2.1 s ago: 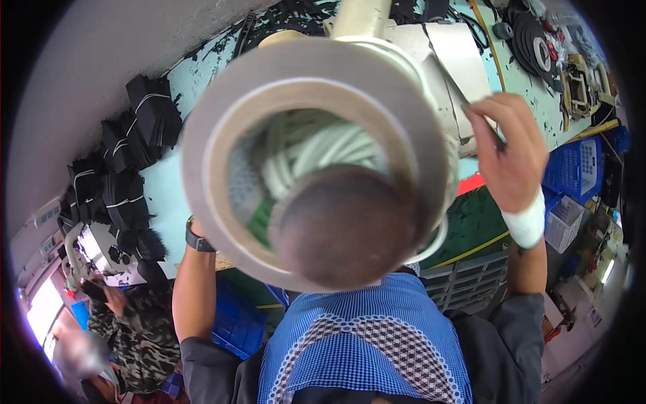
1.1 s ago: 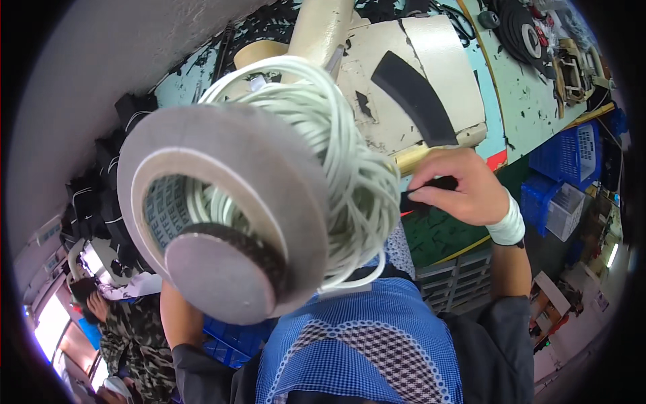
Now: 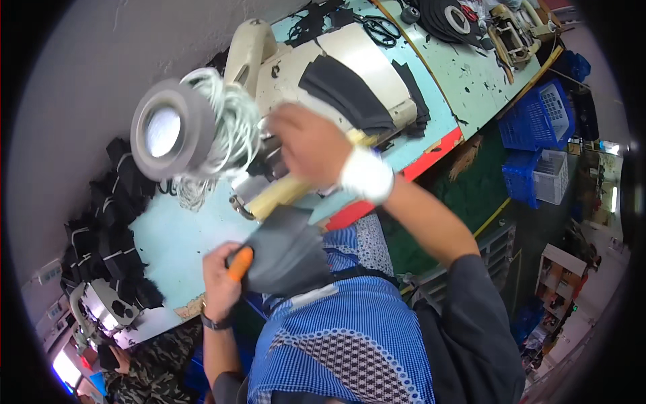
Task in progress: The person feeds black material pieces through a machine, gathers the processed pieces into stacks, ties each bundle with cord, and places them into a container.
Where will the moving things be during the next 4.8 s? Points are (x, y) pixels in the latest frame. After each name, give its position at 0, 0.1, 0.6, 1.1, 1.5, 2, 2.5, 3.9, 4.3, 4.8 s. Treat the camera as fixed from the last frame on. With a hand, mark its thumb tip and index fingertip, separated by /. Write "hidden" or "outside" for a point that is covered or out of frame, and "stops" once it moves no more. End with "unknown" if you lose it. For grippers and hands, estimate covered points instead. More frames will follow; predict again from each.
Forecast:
fanned bunch of black pieces: (286, 255) (272, 253) (245, 260) (270, 288) (275, 294) hidden hidden (276, 231) (275, 244) (276, 238)
left hand: (253, 253)/(251, 253) (241, 243)/(238, 249) (217, 209)/(223, 208) (224, 217)/(227, 209) (223, 228)/(224, 217) (221, 222)/(222, 210) (219, 222)/(219, 210) (207, 221)/(204, 208) (205, 222)/(202, 210) (208, 227)/(205, 214)
right hand: (287, 178)/(282, 167) (314, 171)/(297, 160) (316, 162)/(302, 151) (308, 167)/(304, 159) (310, 163)/(305, 156) (331, 151)/(325, 141) (331, 174)/(325, 163) (337, 137)/(336, 130) (338, 135)/(337, 129) (342, 137)/(341, 126)

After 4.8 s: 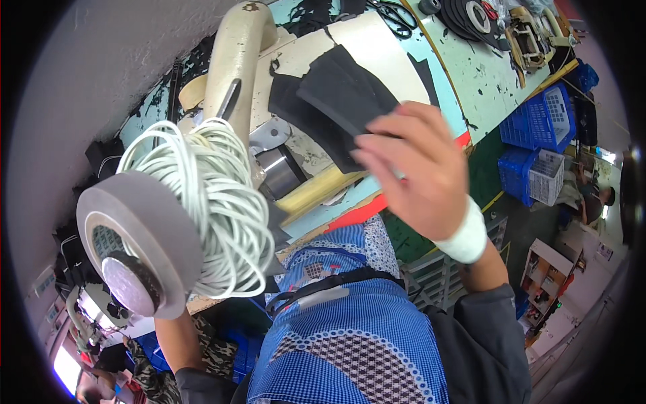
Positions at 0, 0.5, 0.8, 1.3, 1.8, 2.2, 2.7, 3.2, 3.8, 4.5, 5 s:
stack of black curved pieces: (331, 101) (331, 101) (331, 101) (331, 101) (331, 101) (331, 101) (331, 101) (331, 101) (331, 101) (331, 101) (350, 102)
left hand: (203, 230)/(199, 214) (201, 224)/(197, 208) (208, 233)/(204, 217) (206, 214)/(202, 197) (203, 232)/(199, 215) (215, 221)/(212, 203) (216, 222)/(213, 204) (206, 166)/(200, 163) (216, 163)/(203, 163) (214, 161)/(201, 156) (147, 216)/(144, 213)
right hand: (368, 160)/(370, 150) (349, 169)/(343, 150) (343, 186)/(338, 167) (343, 179)/(343, 159) (369, 166)/(366, 156) (322, 180)/(321, 173) (326, 187)/(324, 173) (280, 140)/(272, 117) (334, 206)/(330, 200) (323, 169)/(331, 165) (324, 135)/(356, 57)

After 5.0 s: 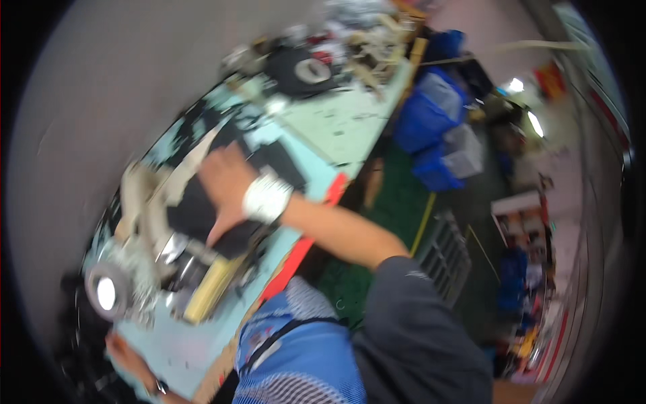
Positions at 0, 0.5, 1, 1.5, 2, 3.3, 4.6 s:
stack of black curved pieces: (210, 207) (226, 206) (232, 257) (296, 297) (362, 313) (377, 310) (217, 358)
left hand: (123, 340)/(120, 338) (179, 351)/(181, 355) (202, 343)/(195, 321) (279, 300)/(264, 268) (350, 295)/(338, 272) (354, 306)/(336, 286) (197, 368)/(200, 316)
right hand: (209, 237)/(207, 171) (217, 220)/(226, 189) (214, 264)/(215, 244) (295, 336)/(284, 283) (343, 324)/(317, 297) (357, 291)/(340, 312) (225, 352)/(215, 358)

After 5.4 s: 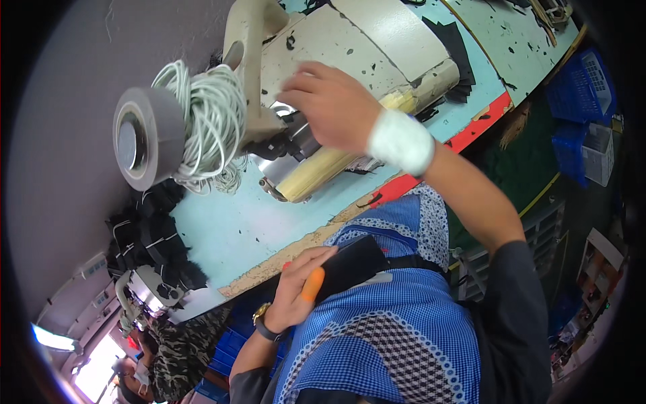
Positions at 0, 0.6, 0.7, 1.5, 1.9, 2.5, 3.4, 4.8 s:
stack of black curved pieces: (345, 267) (297, 241) (296, 230) (297, 237) (290, 237) (308, 213) (292, 238) (281, 262)
left hand: (328, 279)/(332, 251) (276, 235)/(278, 238) (272, 224)/(280, 226) (274, 230)/(280, 228) (269, 225)/(277, 224) (282, 189)/(285, 194) (268, 224)/(269, 232) (233, 213)/(240, 211)
right hand: (311, 118)/(291, 103) (375, 51)/(377, 44) (382, 103)/(377, 102) (322, 323)/(319, 305) (356, 197)/(352, 193) (372, 144)/(371, 128) (358, 182)/(360, 162) (394, 177)/(385, 164)

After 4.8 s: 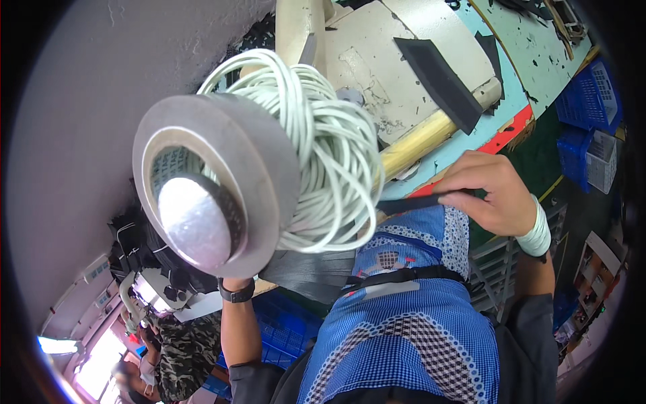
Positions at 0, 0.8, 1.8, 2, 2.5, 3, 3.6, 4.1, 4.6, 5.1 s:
stack of black curved pieces: (308, 273) (353, 242) (382, 270) (255, 246) (314, 255) (319, 286) (320, 283) (345, 255) (361, 227) (385, 295)
small pile of black curved pieces: (440, 83) (440, 83) (440, 83) (440, 83) (440, 83) (440, 83) (440, 83) (440, 83) (440, 83) (434, 71)
left hand: (257, 221)/(263, 217) (313, 194)/(311, 204) (344, 278)/(344, 264) (233, 234)/(236, 241) (284, 223)/(289, 222) (276, 224)/(277, 227) (278, 218)/(277, 229) (295, 209)/(292, 219) (313, 191)/(313, 204) (355, 289)/(359, 273)
right hand: (445, 199)/(438, 185) (404, 181)/(399, 171) (390, 168)/(378, 156) (423, 212)/(411, 205) (399, 168)/(389, 149) (447, 183)/(446, 173) (445, 194)/(441, 178) (448, 204)/(445, 186) (433, 179)/(430, 164) (433, 109)/(465, 70)

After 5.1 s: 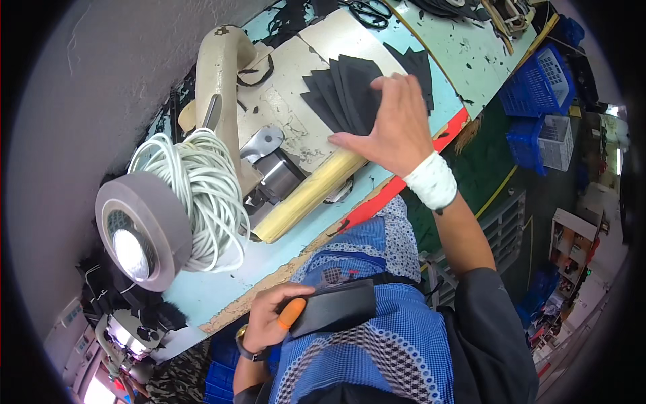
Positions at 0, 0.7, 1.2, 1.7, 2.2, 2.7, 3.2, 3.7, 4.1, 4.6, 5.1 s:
stack of black curved pieces: (333, 306) (271, 279) (268, 292) (279, 294) (286, 269) (341, 292) (302, 273) (288, 262) (267, 282) (255, 289) hidden
small pile of black curved pieces: (348, 96) (368, 103) (368, 103) (368, 103) (368, 103) (368, 103) (355, 91) (363, 102) stops
left hand: (304, 304)/(306, 289) (240, 254)/(245, 263) (223, 256)/(220, 246) (231, 257)/(232, 260) (245, 232)/(243, 247) (313, 292)/(313, 276) (273, 279)/(271, 279) (250, 231)/(250, 232) (230, 251)/(231, 245) (230, 252)/(232, 252) (224, 248)/(224, 252)
right hand: (355, 130)/(381, 89) (346, 179)/(341, 157) (373, 211)/(369, 202) (367, 208)/(362, 194) (362, 189)/(359, 173) (341, 253)/(330, 263) (362, 131)/(374, 78) (310, 188)/(291, 148) (363, 210)/(361, 203) (380, 213)/(375, 200) (375, 215)/(370, 202)

